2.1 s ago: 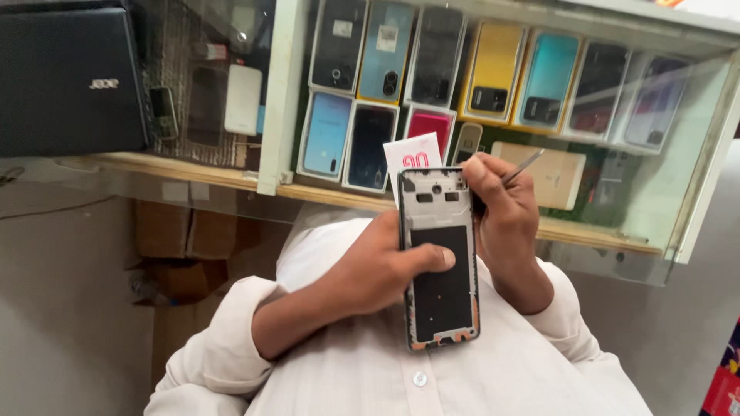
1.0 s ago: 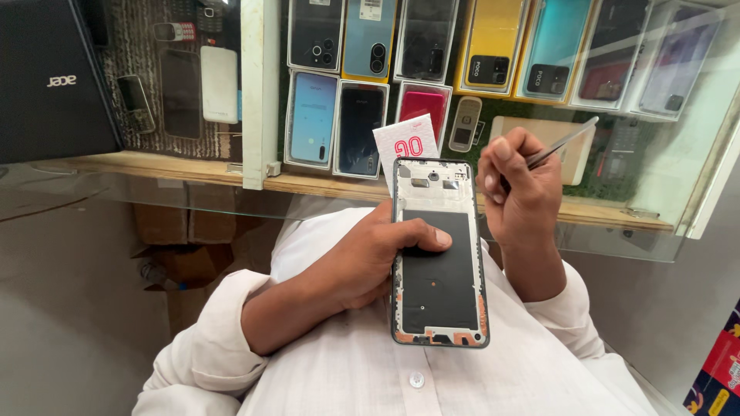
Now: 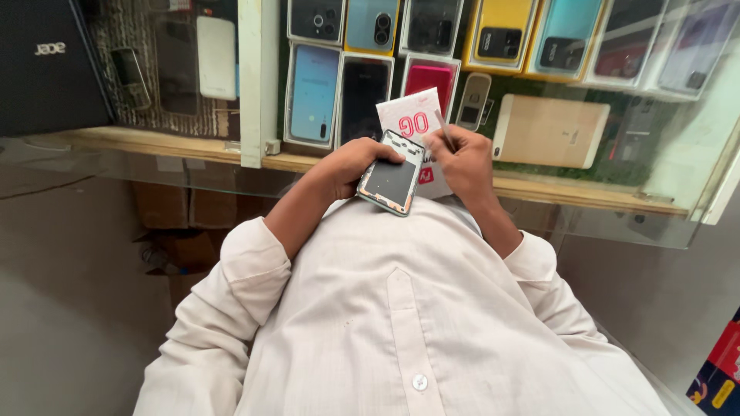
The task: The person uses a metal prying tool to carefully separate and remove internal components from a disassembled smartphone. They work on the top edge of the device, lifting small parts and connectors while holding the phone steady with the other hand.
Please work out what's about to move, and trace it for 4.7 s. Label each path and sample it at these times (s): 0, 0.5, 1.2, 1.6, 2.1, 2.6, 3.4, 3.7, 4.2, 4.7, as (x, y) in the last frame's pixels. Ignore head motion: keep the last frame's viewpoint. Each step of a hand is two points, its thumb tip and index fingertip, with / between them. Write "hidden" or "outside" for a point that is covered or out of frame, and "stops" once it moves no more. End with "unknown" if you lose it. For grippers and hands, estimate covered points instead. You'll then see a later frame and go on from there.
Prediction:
disassembled smartphone frame: (391, 172) (392, 175) (399, 169) (402, 169) (400, 167) (402, 168) (403, 166) (402, 166) (405, 169) (410, 170)
thin metal prying tool: (445, 132) (471, 157) (467, 165) (467, 166) (463, 167) (467, 165) (467, 163) (465, 164) (467, 167) (472, 168)
left hand: (400, 156)/(405, 163) (400, 157)/(403, 166) (408, 148)/(408, 160) (410, 148)/(410, 158) (409, 146)/(409, 157) (413, 146)/(412, 157) (411, 146)/(412, 156) (410, 145)/(412, 155) (413, 149)/(413, 158) (419, 150)/(420, 160)
right hand: (428, 138)/(429, 145) (457, 147)/(445, 145) (444, 148)/(450, 144) (446, 148)/(451, 145) (443, 147)/(449, 144) (446, 147)/(452, 145) (445, 145)/(449, 142) (443, 145)/(448, 143) (446, 150)/(453, 147) (451, 150)/(456, 148)

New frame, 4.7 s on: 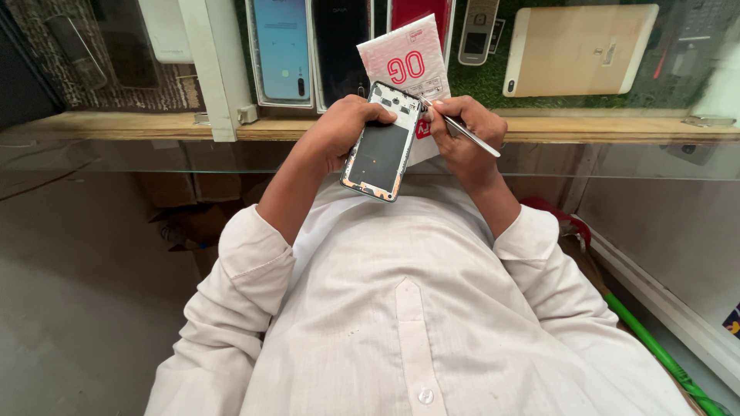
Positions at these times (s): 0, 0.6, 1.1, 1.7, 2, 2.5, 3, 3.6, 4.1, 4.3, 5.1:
disassembled smartphone frame: (382, 141) (390, 144) (393, 151) (394, 156) (395, 157) (397, 163) (395, 167) (389, 170) (389, 175) (386, 182) (387, 187)
thin metal prying tool: (462, 129) (464, 133) (464, 139) (464, 145) (469, 146) (471, 147) (468, 152) (451, 151) (456, 165) (436, 159) (436, 159)
left hand: (390, 114)/(394, 125) (398, 119)/(401, 130) (403, 126)/(405, 136) (407, 133)/(411, 139) (411, 133)/(413, 141) (410, 140)/(412, 145) (409, 144)/(411, 149) (404, 148)/(406, 153) (404, 153)/(406, 158) (402, 159)/(406, 163) (402, 166)/(405, 170)
right hand: (432, 108)/(439, 105) (434, 112)/(442, 109) (437, 123)/(441, 121) (438, 131)/(441, 127) (438, 131)/(443, 128) (439, 134)/(444, 130) (435, 138)/(440, 133) (423, 140)/(428, 137) (421, 147)/(429, 150) (412, 150)/(416, 149) (407, 154)/(412, 153)

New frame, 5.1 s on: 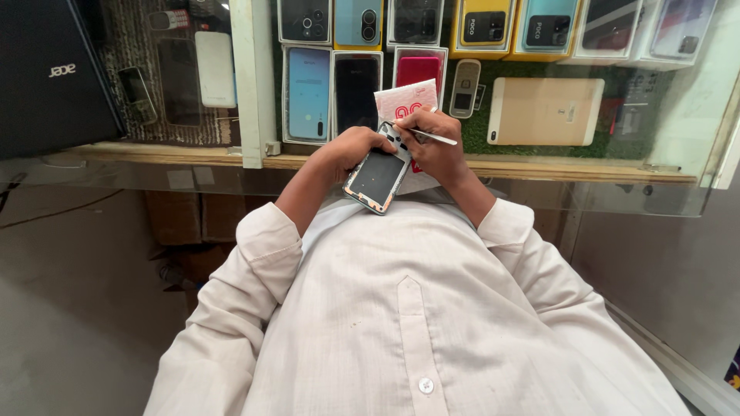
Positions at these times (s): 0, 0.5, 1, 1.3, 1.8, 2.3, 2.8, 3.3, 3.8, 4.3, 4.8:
thin metal prying tool: (422, 133) (422, 137) (419, 137) (415, 141) (415, 139) (414, 136) (419, 133) (424, 138) (428, 140) stops

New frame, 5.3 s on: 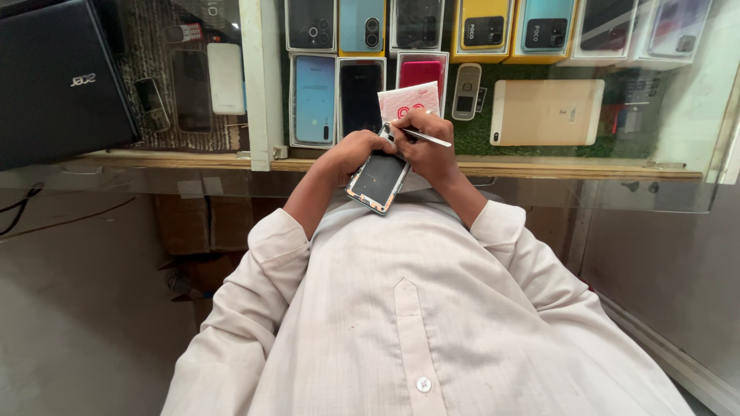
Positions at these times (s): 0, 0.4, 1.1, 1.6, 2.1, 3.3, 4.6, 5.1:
disassembled smartphone frame: (379, 170) (376, 163) (371, 202) (419, 204) (432, 163) (393, 205) (288, 205) (280, 195)
thin metal prying tool: (421, 134) (414, 131) (499, 112) (612, 17) (469, 19) (403, 75) (353, 15) hidden
left hand: (392, 147)/(396, 153) (388, 141)/(392, 148) (372, 164)/(393, 164) (434, 167)/(446, 172) (440, 134)/(447, 138) (399, 174)/(409, 176) (292, 178)/(312, 175) (263, 132)/(298, 154)
right hand: (392, 127)/(396, 124) (392, 121)/(396, 118) (462, 115)/(450, 110) (555, 60)/(493, 49) (446, 52)/(459, 68) (404, 108)/(418, 114) (345, 46)/(358, 70) outside

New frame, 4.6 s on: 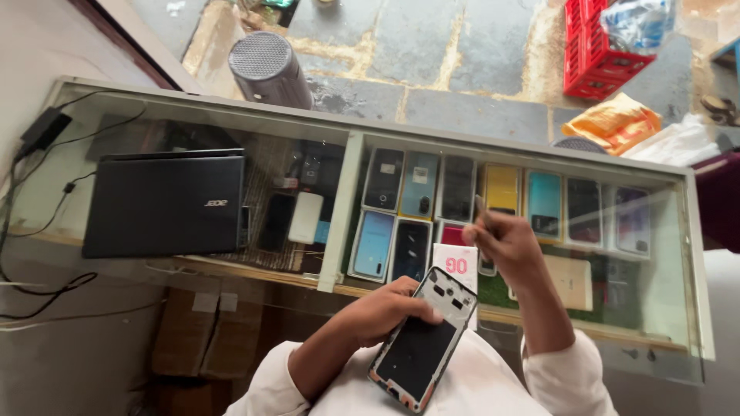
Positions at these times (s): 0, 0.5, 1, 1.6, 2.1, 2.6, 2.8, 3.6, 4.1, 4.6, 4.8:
disassembled smartphone frame: (423, 339) (419, 329) (437, 334) (441, 355) (440, 361) (442, 363) (442, 379) (438, 378) (435, 396) (431, 407) (429, 404)
thin metal prying tool: (482, 213) hidden hidden hidden (516, 306) (534, 308) (550, 313) (533, 335) (514, 336) (475, 332) (489, 333)
left hand: (436, 316)/(441, 316) (421, 277)/(434, 298) (439, 302)/(438, 311) (445, 312)/(447, 325) (430, 294)/(430, 272) (402, 300)/(433, 287) (408, 367)/(446, 320) (422, 358)/(462, 339) (419, 375)/(459, 362) (414, 379)/(455, 376) (407, 373)/(451, 373)
right hand: (475, 229)/(478, 244) outside outside (485, 292)/(478, 285) (489, 304)/(479, 304) (497, 304)/(490, 307) (509, 311)/(497, 315) (522, 343)/(505, 338) (486, 337)/(478, 325) (454, 360)/(473, 363) (467, 363)/(472, 361)

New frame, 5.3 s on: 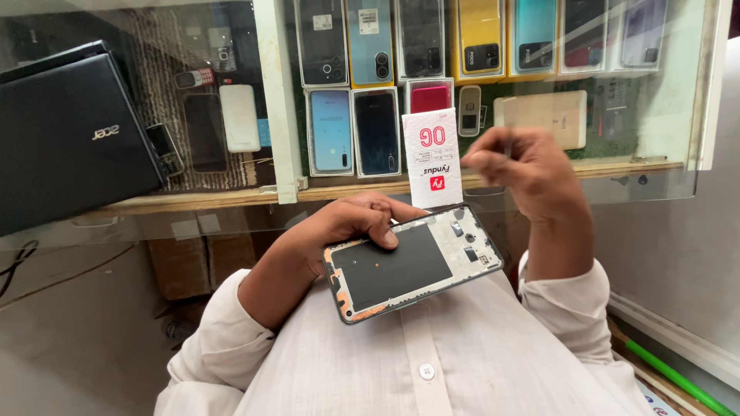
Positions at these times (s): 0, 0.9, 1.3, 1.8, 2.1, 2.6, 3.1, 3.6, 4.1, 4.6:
disassembled smartphone frame: (412, 263) (405, 261) (399, 262) (401, 263) (401, 261) (400, 236) (400, 237) (398, 252) (396, 235) (414, 220)
thin metal prying tool: (508, 147) (471, 176) (469, 160) (465, 166) (467, 168) (471, 141) (462, 143) (468, 165) (468, 146) (469, 129)
left hand: (381, 239)/(434, 228) (376, 237)/(424, 220) (375, 243)/(423, 225) (386, 245)/(425, 221) (385, 246)/(425, 223) (374, 220)/(426, 208) (367, 215)/(421, 207) (374, 229)/(409, 211) (378, 223)/(410, 192) (403, 223)/(429, 175)
right hand: (475, 159)/(473, 163) (443, 186)/(445, 187) (454, 193)/(448, 192) (446, 194)/(442, 193) (448, 193)/(440, 191) (455, 176)/(440, 176) (441, 173)/(447, 180) (438, 186)/(442, 187) (446, 162)/(442, 170) (435, 136)/(446, 152)

